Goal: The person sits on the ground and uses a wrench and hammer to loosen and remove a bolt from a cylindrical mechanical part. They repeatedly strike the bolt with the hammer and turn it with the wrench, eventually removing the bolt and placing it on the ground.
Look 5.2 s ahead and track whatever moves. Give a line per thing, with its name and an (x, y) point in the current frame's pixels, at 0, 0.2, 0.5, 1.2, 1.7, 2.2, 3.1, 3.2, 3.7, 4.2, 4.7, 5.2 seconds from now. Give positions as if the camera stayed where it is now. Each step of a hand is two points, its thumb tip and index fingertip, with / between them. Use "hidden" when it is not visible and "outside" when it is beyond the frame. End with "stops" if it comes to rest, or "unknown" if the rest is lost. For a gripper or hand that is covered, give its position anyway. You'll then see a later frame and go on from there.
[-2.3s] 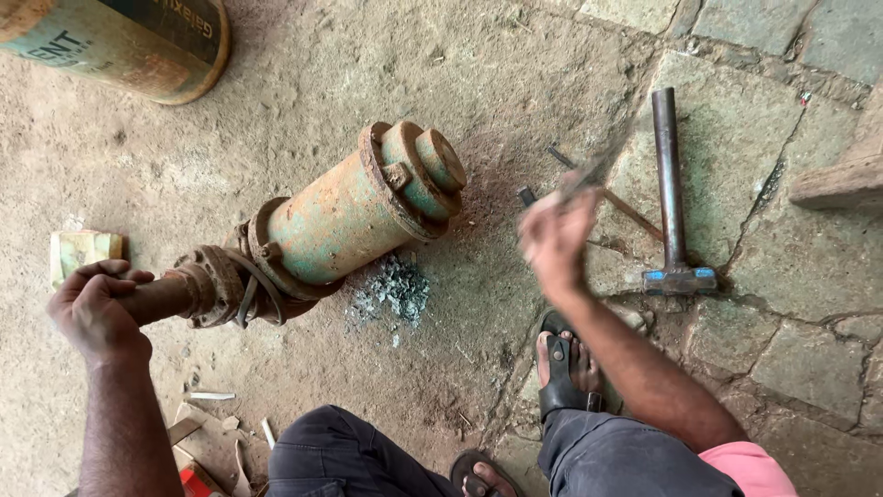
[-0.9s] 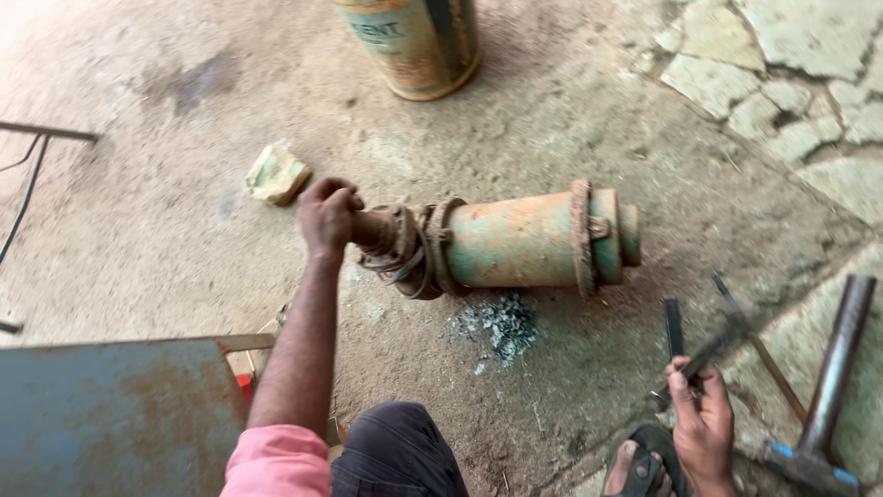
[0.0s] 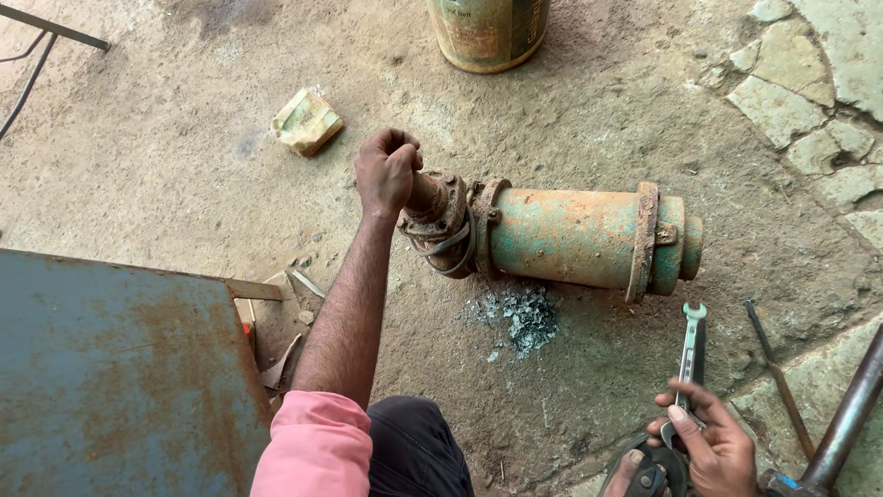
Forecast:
silver open-ended wrench: (686, 370) (685, 366) (681, 355) (669, 347) (667, 340) (668, 341) (679, 348) (675, 343) (645, 380) (642, 358) (629, 350) (627, 350)
left hand: (404, 145)/(415, 145) (405, 144)/(415, 145) (405, 141)/(414, 143) (405, 141)/(415, 146) (408, 135)/(416, 141) (407, 138)/(415, 143) (397, 151)/(409, 143) (396, 151)/(409, 143) (401, 143)/(412, 135) (395, 149)/(411, 134) (391, 155)/(408, 145) (384, 158)/(402, 144)
right hand: (682, 411)/(678, 385) (688, 408)/(696, 371) (682, 409)/(690, 372) (668, 385)/(679, 370) (662, 370)/(682, 358) (670, 377)/(682, 368) (693, 393)/(696, 363) (682, 393)/(687, 362) (643, 407)/(654, 370) (636, 353)/(632, 328) (616, 348)/(629, 319) (616, 354)/(627, 330)

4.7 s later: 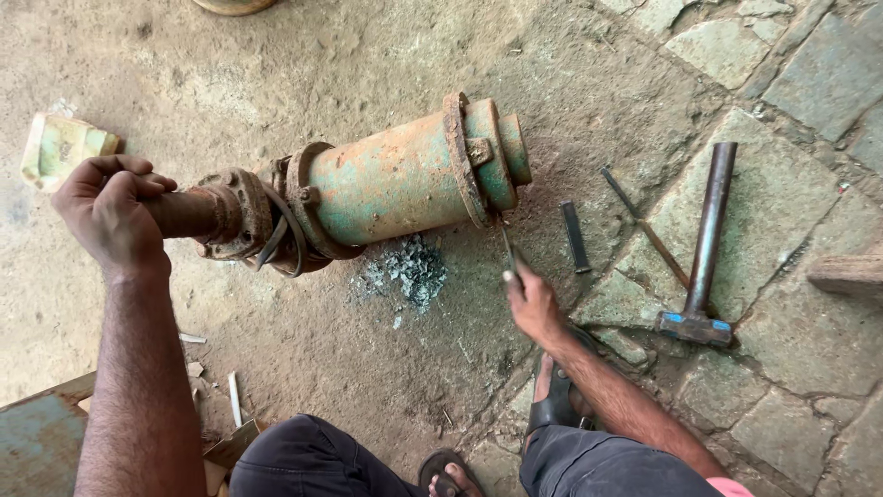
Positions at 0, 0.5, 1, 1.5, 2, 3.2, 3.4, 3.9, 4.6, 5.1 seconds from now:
silver open-ended wrench: (510, 258) (513, 256) (501, 247) (502, 244) (494, 240) (506, 255) (507, 248) (509, 251) (506, 257) (512, 245)
left hand: (133, 169)/(144, 149) (130, 175)/(141, 149) (141, 170)/(140, 149) (135, 175)/(133, 151) (123, 176)/(127, 152) (125, 185)/(127, 168) (132, 176)/(135, 164) (136, 187)/(146, 184) (135, 228)/(136, 218) (126, 177)/(131, 172)
right hand: (497, 263)/(502, 228) (503, 266)/(508, 236) (490, 250)/(486, 244) (491, 242)/(490, 230) (491, 245)/(486, 242) (494, 251)/(511, 202) (490, 246)/(512, 198) (497, 249)/(507, 203) (497, 253)/(509, 215) (506, 249)/(510, 209)

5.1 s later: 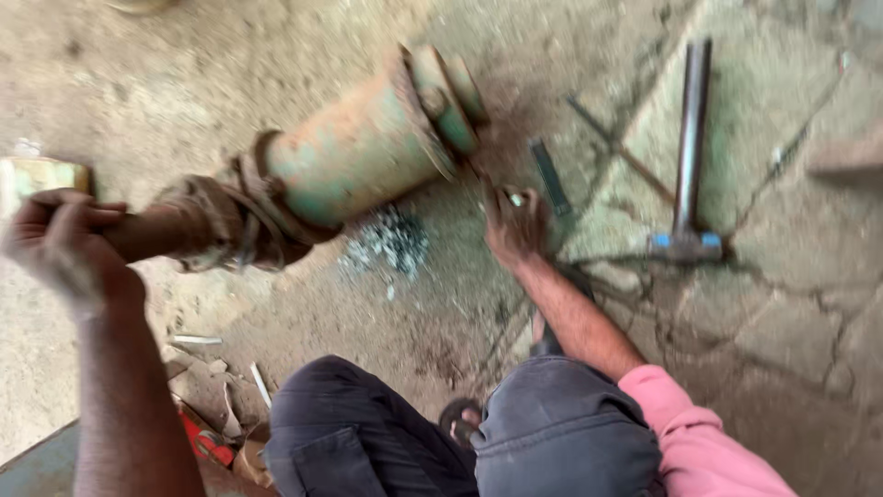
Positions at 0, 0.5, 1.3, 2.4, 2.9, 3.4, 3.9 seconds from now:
silver open-ended wrench: (488, 193) (485, 197) (490, 191) (494, 173) (501, 171) (517, 173) (507, 186)
left hand: (82, 204)/(84, 198) (81, 220)/(76, 222) (108, 184)/(113, 188) (116, 168)/(128, 168) (102, 169)/(114, 168) (102, 182)/(102, 181) (97, 181)/(103, 183)
right hand: (484, 198)/(479, 156) (477, 201)/(473, 162) (478, 196)/(480, 171) (481, 178)/(486, 153) (493, 179)/(493, 144) (515, 187)/(513, 160) (493, 198)/(493, 188)

